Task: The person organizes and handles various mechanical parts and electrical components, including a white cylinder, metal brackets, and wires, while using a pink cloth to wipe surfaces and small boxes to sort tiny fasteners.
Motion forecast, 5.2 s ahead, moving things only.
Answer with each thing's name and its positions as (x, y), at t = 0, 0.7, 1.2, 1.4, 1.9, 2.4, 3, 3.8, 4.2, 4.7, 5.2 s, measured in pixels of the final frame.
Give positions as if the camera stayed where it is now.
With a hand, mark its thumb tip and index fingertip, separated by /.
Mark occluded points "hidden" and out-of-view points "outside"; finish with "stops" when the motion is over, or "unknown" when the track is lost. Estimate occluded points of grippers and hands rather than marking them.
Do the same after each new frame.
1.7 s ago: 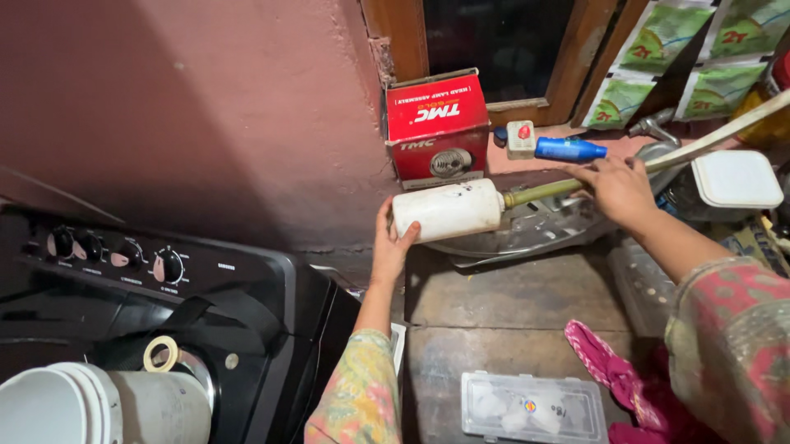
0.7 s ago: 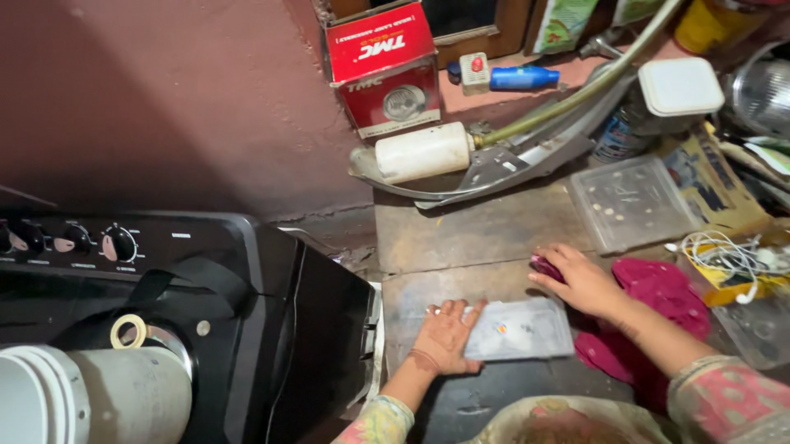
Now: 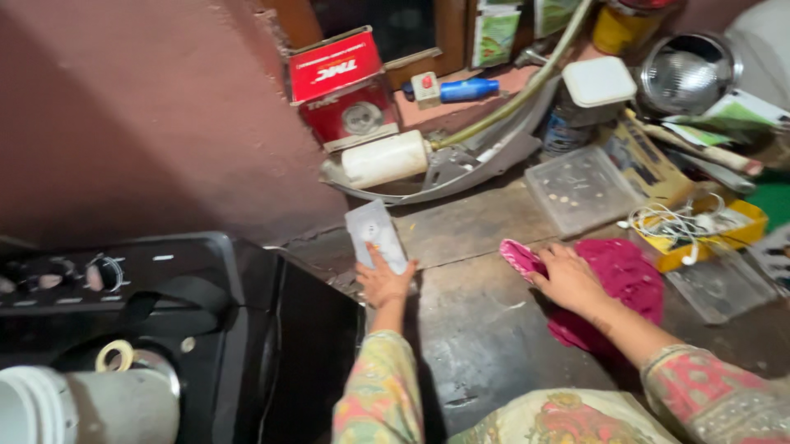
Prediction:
pink patterned cloth: (605, 290) (492, 228) (547, 295) (583, 302) (587, 301) (552, 326) (643, 332) (665, 306) (647, 302) (640, 303) (652, 321)
yellow tray of wires: (697, 231) (697, 231) (697, 231) (697, 231) (667, 251) (621, 248) (699, 247) stops
small clear hinged box: (721, 284) (721, 284) (721, 284) (721, 284) (721, 284) (721, 284) (722, 285) (725, 258) (739, 268) (760, 284) outside
bunch of metal washers and nuts: hidden hidden hidden (722, 284) (722, 284) (722, 284) (715, 286) (723, 250) (726, 264) (740, 280) (744, 288)
left hand: (417, 262)/(362, 241) (405, 267)/(374, 241) (418, 271)/(395, 240) (500, 283)/(490, 246) (575, 301)/(573, 296) (514, 332)/(504, 329) (619, 297)/(637, 287) (682, 258)/(649, 215) (574, 330)/(559, 284) (600, 342)/(589, 312) (640, 315)/(638, 267)
right hand: (526, 275)/(531, 248) (488, 242)/(496, 217) (529, 307)/(540, 291) (595, 313)/(586, 273) (648, 306)/(649, 298) (598, 309)/(588, 297) (746, 313)/(750, 278) (728, 294)/(741, 261) (732, 302)/(746, 274) (759, 311)/(772, 284) (658, 289)/(648, 280)

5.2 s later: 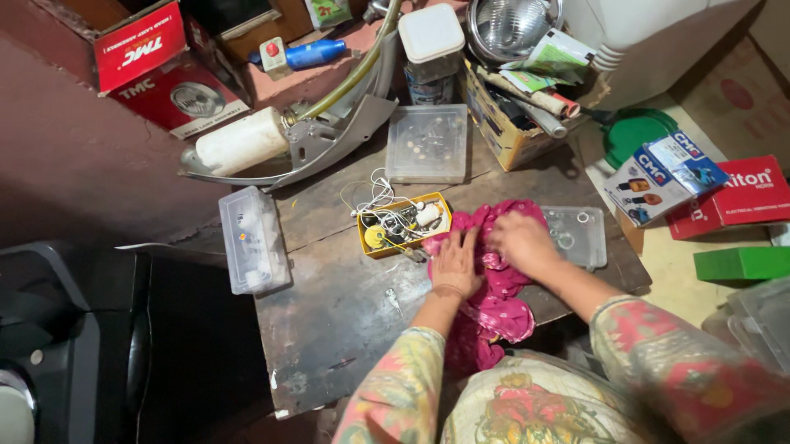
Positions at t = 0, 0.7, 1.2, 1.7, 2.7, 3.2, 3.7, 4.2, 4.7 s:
pink patterned cloth: (491, 277) (513, 258) (489, 257) (461, 272) (462, 262) (462, 262) (475, 266) (472, 267) (462, 270)
small clear hinged box: (573, 236) (573, 236) (573, 236) (573, 236) (568, 244) (571, 247) (569, 230) (550, 191) (446, 256)
bunch of metal washers and nuts: (568, 234) (568, 234) (568, 234) (568, 234) (559, 240) (554, 244) (552, 233) (525, 199) (470, 238)
left hand: (484, 273)/(476, 227) (489, 286)/(458, 230) (478, 254)/(457, 231) (452, 254)/(445, 242) (545, 270)/(549, 258) (539, 278)/(519, 243) (477, 275)/(468, 258) (432, 261)/(397, 264) (408, 254)/(403, 243)
right hand: (498, 245)/(491, 237) (765, 153)/(775, 144) (573, 199)/(568, 204) (672, 159)/(675, 146) (574, 288)/(576, 259) (595, 254)/(604, 240) (600, 214)/(593, 218) (571, 191)/(568, 192) (472, 290)/(471, 276)

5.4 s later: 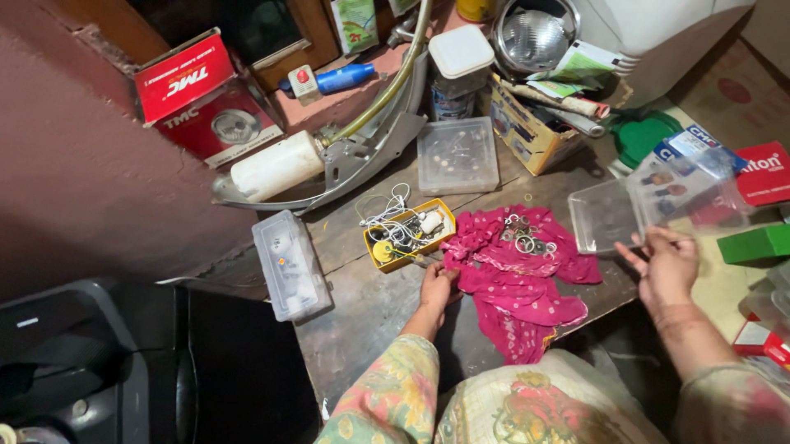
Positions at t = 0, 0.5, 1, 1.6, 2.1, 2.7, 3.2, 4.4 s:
pink patterned cloth: (516, 274) (518, 275) (513, 278) (511, 272) (518, 264) (509, 249) (512, 255) (516, 282)
small clear hinged box: (636, 207) (653, 201) stops
bunch of metal washers and nuts: (525, 237) (525, 237) (521, 237) (518, 221) (516, 205) stops
left hand: (457, 270)/(452, 264) (473, 266)/(459, 259) (501, 243)/(496, 233) (502, 274)/(500, 250) (486, 250)/(489, 235) (449, 228)/(445, 223) (497, 207)/(488, 185) (497, 257)/(488, 224)
right hand: (654, 231)/(658, 232) (577, 264)/(595, 263) (529, 240)/(530, 238) (511, 249)/(502, 222) (559, 202)/(569, 196) (498, 193)/(498, 180) (527, 206)/(534, 192) (530, 270)/(514, 248)

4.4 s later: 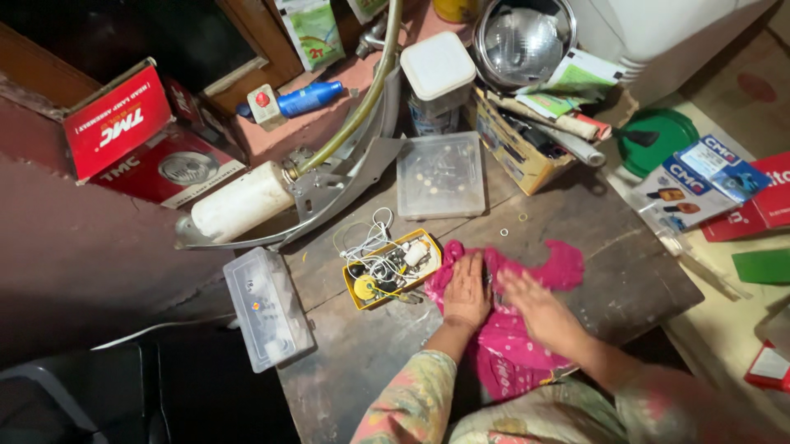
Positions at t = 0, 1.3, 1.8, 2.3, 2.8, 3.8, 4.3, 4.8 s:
pink patterned cloth: (509, 314) (511, 312) (511, 313) (513, 310) (501, 314) (491, 313) (485, 327) (487, 334)
small clear hinged box: (676, 244) (676, 244) (676, 244) (658, 241) (594, 273) (595, 246) stops
left hand: (488, 283)/(477, 248) (481, 303)/(464, 266) (452, 279)/(442, 277) (475, 284)/(441, 271) (462, 271)/(471, 267) (425, 305)/(407, 291) (478, 259)/(464, 247) (512, 250)/(505, 248)
right hand: (523, 300)/(505, 276) (512, 227)/(515, 218) (509, 253)/(515, 234) (632, 260)/(621, 249) (556, 318)/(545, 308) (589, 292)/(568, 279) (494, 244)/(493, 232) (526, 246)/(511, 249)

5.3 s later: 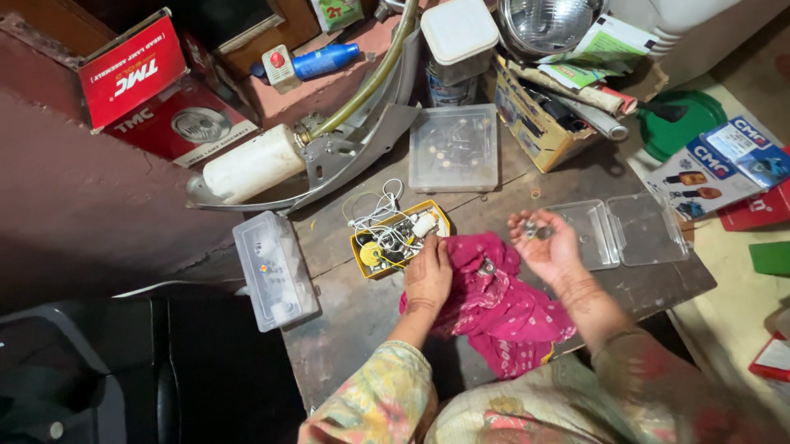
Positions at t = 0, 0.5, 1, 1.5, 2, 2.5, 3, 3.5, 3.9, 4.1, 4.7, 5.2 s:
bunch of metal washers and nuts: (536, 229) (550, 235) (566, 241) stops
left hand: (444, 240)/(440, 241) (467, 294)/(466, 286) (465, 218)/(461, 213) (519, 230)/(509, 217) (484, 284)/(481, 261) (473, 276)/(476, 258) (486, 239)/(490, 233) (469, 230)/(463, 219) (546, 214)/(532, 199) (556, 232)/(545, 210) (473, 272)/(474, 266) (473, 261)/(487, 251)
right hand: (541, 214)/(531, 217) (540, 226)/(539, 212) (490, 231)/(485, 224) (550, 211)/(554, 203) (530, 194)/(532, 188) (574, 197)/(574, 194) (589, 230)/(591, 224) (493, 255)/(496, 244) (554, 240)/(561, 230) (577, 233)/(584, 214) (511, 274)/(498, 270) (540, 259)/(523, 255)

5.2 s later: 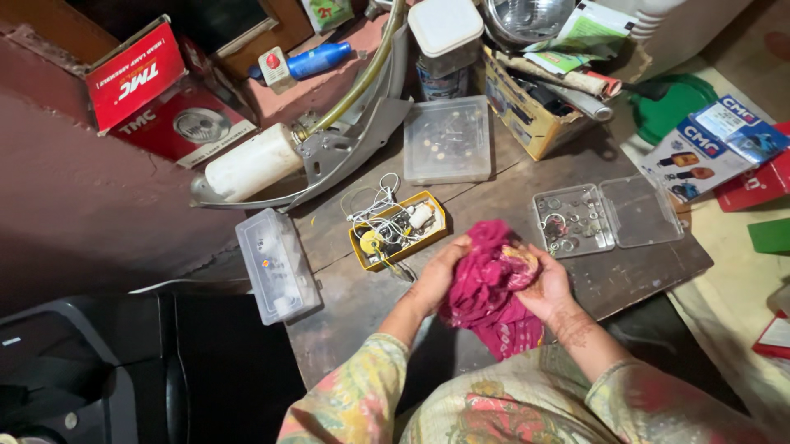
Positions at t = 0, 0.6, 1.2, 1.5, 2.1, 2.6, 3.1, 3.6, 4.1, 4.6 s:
pink patterned cloth: (491, 286) (482, 297) (478, 297) (474, 297) (461, 290) (468, 236) (421, 151) (350, 262) (355, 301) (341, 301)
left hand: (463, 249)/(477, 239) (409, 272)/(409, 276) (450, 268)/(434, 254) (454, 299)/(440, 276) (430, 254)/(428, 251) (393, 185)/(379, 160) (269, 156)/(273, 131) (358, 234)/(363, 192) (443, 267)/(438, 247) (496, 191)/(499, 179)
right hand: (531, 247)/(514, 243) (574, 224)/(552, 219) (530, 256)/(522, 243) (480, 278)/(480, 272) (496, 257)/(487, 236) (511, 152)/(489, 142) (574, 57)/(549, 41) (482, 242)/(488, 233) (489, 242)/(483, 240) (636, 218)/(641, 206)

